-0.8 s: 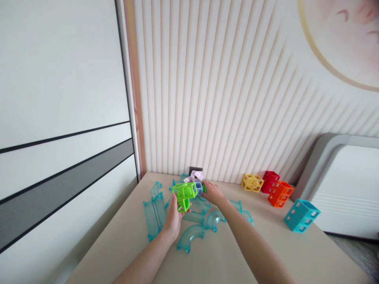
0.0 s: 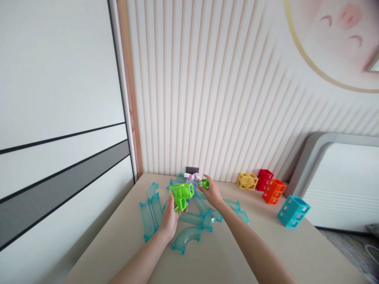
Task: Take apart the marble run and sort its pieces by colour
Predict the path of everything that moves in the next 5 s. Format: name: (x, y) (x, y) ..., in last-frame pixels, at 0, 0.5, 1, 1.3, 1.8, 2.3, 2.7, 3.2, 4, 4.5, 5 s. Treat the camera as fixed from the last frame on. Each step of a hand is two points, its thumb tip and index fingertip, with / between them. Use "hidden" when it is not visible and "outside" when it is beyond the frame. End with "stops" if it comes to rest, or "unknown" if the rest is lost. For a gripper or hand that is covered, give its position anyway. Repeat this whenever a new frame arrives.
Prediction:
green cube-frame assembly: (182, 195) (182, 193) (187, 196) (188, 196) (189, 199) (188, 198) (190, 198) (192, 201) (192, 201) (192, 203) (195, 207)
small green cube frame: (204, 184) (211, 187) (207, 203) (205, 203) (198, 212) (197, 206) (198, 205) (199, 207) (197, 207) (199, 209) (202, 215)
left hand: (173, 194)/(179, 194) (174, 194)/(178, 194) (186, 200)/(185, 196) (185, 199)/(185, 196) (183, 198)/(185, 198) (183, 198)/(183, 195) (184, 199)/(184, 195) (186, 200)/(187, 197) (190, 208)/(184, 191) (194, 221)/(183, 192) (196, 222)/(186, 192)
right hand: (200, 186)/(203, 176) (209, 184)/(212, 179) (207, 200)/(206, 201) (203, 208)/(209, 198) (204, 219)/(199, 212) (198, 218)/(199, 199) (202, 214)/(199, 201) (203, 214)/(205, 198) (198, 216)/(200, 197) (203, 214)/(202, 198) (209, 204)/(204, 196)

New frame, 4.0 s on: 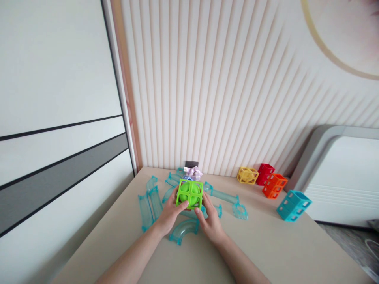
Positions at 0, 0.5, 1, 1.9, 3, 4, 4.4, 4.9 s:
green cube-frame assembly: (190, 194) (190, 196) (193, 200) (192, 207) (193, 209) (193, 209) (195, 210) (196, 212)
small green cube frame: (195, 200) (197, 202) (199, 208) (199, 216) (200, 217) (201, 219) (203, 218) (204, 221)
left hand: (188, 202)/(182, 184) (192, 213)/(181, 185) (194, 215)/(184, 186) (195, 227)/(186, 194) (196, 231)/(188, 195) (197, 233)/(190, 195) (197, 232)/(193, 195) (198, 229)/(194, 198)
right hand: (196, 209)/(199, 190) (201, 207)/(200, 192) (207, 197)/(202, 189) (204, 201)/(199, 208) (204, 201)/(197, 208) (207, 200)/(189, 205) (208, 200)/(191, 204) (208, 202)/(193, 208)

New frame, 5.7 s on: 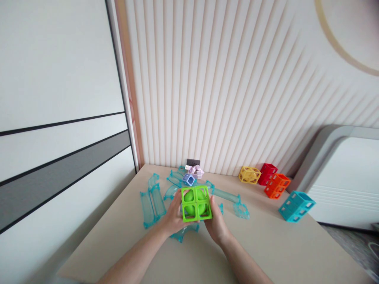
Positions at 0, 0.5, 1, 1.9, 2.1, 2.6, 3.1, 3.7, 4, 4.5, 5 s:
green cube-frame assembly: (196, 204) (197, 204) (197, 205) (196, 205) (196, 206) (197, 206) (195, 202) (197, 196) (196, 197) (196, 196) (192, 197)
small green cube frame: (204, 211) (204, 211) (204, 212) (203, 212) (203, 213) (204, 213) (203, 209) (203, 202) (202, 204) (202, 204) (198, 205)
left hand: (199, 221)/(191, 191) (198, 221)/(192, 193) (198, 223)/(194, 195) (198, 223)/(194, 194) (199, 223)/(194, 194) (198, 222)/(196, 196) (198, 221)/(191, 191) (187, 196)/(186, 181) (188, 195)/(189, 187) (187, 194)/(189, 185) (192, 203)/(187, 188)
right hand: (211, 196)/(197, 195) (198, 205)/(198, 193) (198, 205)/(198, 194) (199, 202)/(197, 194) (199, 202)/(197, 194) (196, 205)/(197, 195) (207, 196)/(199, 192) (208, 195)/(203, 186) (207, 195)/(202, 186) (208, 195)/(205, 185) (202, 200)/(203, 186)

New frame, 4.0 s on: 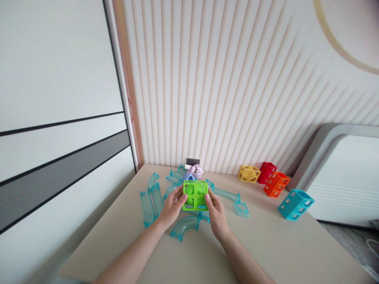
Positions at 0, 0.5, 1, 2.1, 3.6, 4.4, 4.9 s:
green cube-frame assembly: (195, 196) (195, 195) (191, 196) (185, 191) (212, 183) (254, 183) (254, 183)
small green cube frame: (201, 203) (201, 202) (198, 204) (192, 197) (217, 186) (258, 187) (258, 187)
left hand: (187, 194)/(189, 186) (186, 193)/(188, 185) (192, 202)/(186, 187) (186, 192)/(182, 185) (183, 192)/(187, 187) (185, 194)/(189, 193) (186, 195)/(190, 194)
right hand: (206, 194)/(201, 185) (207, 194)/(205, 184) (201, 199)/(202, 185) (194, 208)/(198, 191) (208, 192)/(225, 178) (247, 187)/(265, 181) (247, 187)/(264, 181)

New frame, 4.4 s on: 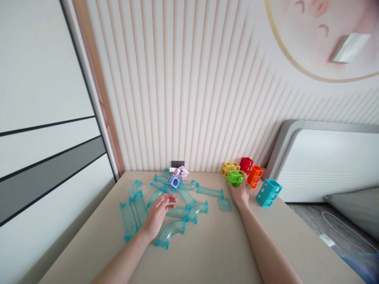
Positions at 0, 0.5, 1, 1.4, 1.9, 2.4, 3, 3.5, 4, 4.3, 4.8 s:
left hand: (169, 198)/(173, 197) (169, 199)/(174, 198) (170, 200)/(174, 198) (170, 200)/(175, 198) (171, 201)/(175, 199) (172, 202)/(177, 201) (173, 203)/(178, 203) (174, 204)/(179, 204) (173, 204)/(179, 204) (170, 200)/(175, 199) (167, 202)/(172, 198)
right hand: (229, 182)/(244, 175) (229, 182)/(244, 175) (229, 182)/(245, 175) (228, 182)/(245, 174) (230, 184)/(240, 173) (256, 166)/(259, 162) (257, 172)/(257, 171) (263, 184)/(265, 178) (266, 187)/(265, 175) (256, 180)/(256, 169) (193, 196)/(189, 194)

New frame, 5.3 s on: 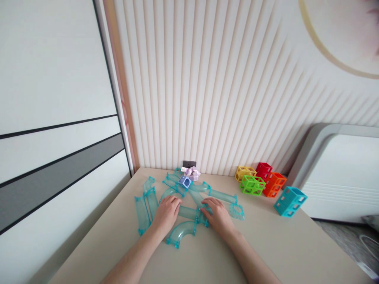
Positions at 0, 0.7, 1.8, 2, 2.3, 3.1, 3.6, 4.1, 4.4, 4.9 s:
clear turquoise straight tube: (197, 197) (197, 197) (199, 188) (198, 187) (198, 187) (198, 188) (201, 188) (200, 188) (198, 188) (196, 192)
right hand: (203, 208)/(200, 204) (206, 201)/(203, 198) (211, 200)/(206, 193) (212, 199)/(207, 193) (213, 198)/(208, 192) (214, 198)/(209, 192) (218, 195)/(215, 190) (215, 194)/(214, 191) (211, 196)/(210, 193) (212, 196)/(209, 193)

